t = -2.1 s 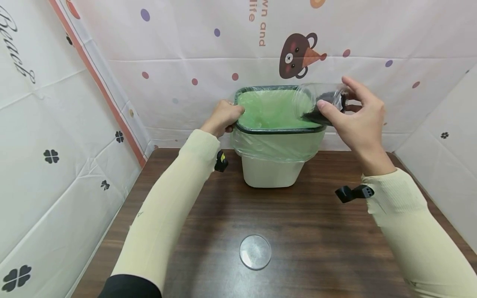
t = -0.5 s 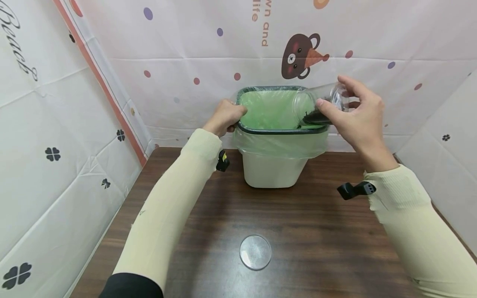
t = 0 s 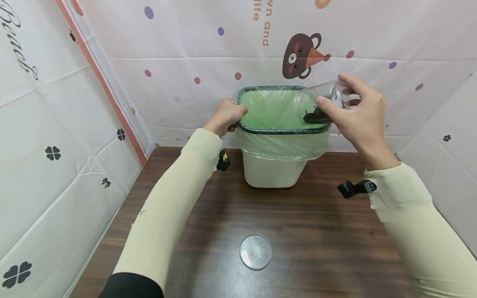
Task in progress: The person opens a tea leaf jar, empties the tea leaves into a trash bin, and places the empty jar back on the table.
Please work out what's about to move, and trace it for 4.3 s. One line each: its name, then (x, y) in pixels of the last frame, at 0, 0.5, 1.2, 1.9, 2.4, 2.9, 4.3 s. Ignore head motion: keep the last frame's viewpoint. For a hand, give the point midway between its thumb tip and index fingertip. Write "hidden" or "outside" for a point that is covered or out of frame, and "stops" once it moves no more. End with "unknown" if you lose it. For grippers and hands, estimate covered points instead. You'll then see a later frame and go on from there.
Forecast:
clear plastic jar: (321, 103) (320, 102) (318, 101) (316, 102) (314, 102) (310, 103) (294, 103)
right hand: (332, 85) (329, 84) (326, 82) (324, 81) (317, 83) (309, 85) (286, 89)

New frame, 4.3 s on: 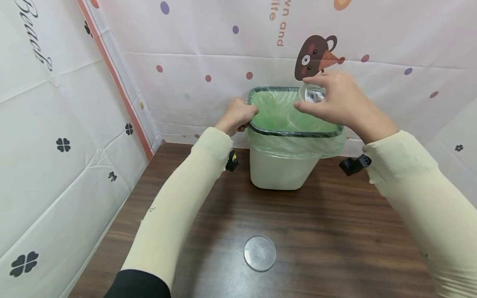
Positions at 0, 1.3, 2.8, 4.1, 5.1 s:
clear plastic jar: (309, 105) (330, 105) (337, 121) (338, 147) (330, 175)
right hand: (302, 90) (335, 98) (350, 119) (354, 144) (337, 174)

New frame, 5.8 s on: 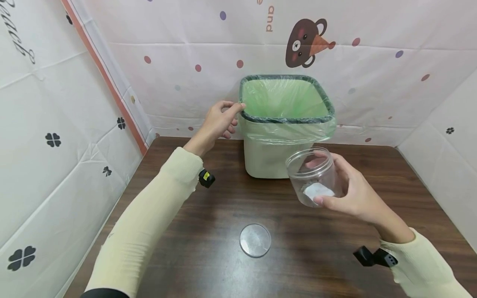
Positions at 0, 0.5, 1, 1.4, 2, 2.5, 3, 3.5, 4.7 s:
clear plastic jar: (312, 177) (312, 188) (307, 195) (306, 199) (303, 208) (298, 215) (297, 222) (297, 224) (300, 227)
left hand: (242, 103) (242, 104) (243, 106) (243, 108) (241, 112) (240, 117) (239, 120) (238, 124) (241, 142)
right hand: (318, 176) (314, 186) (309, 196) (308, 200) (305, 209) (301, 218) (299, 225) (299, 227) (305, 222)

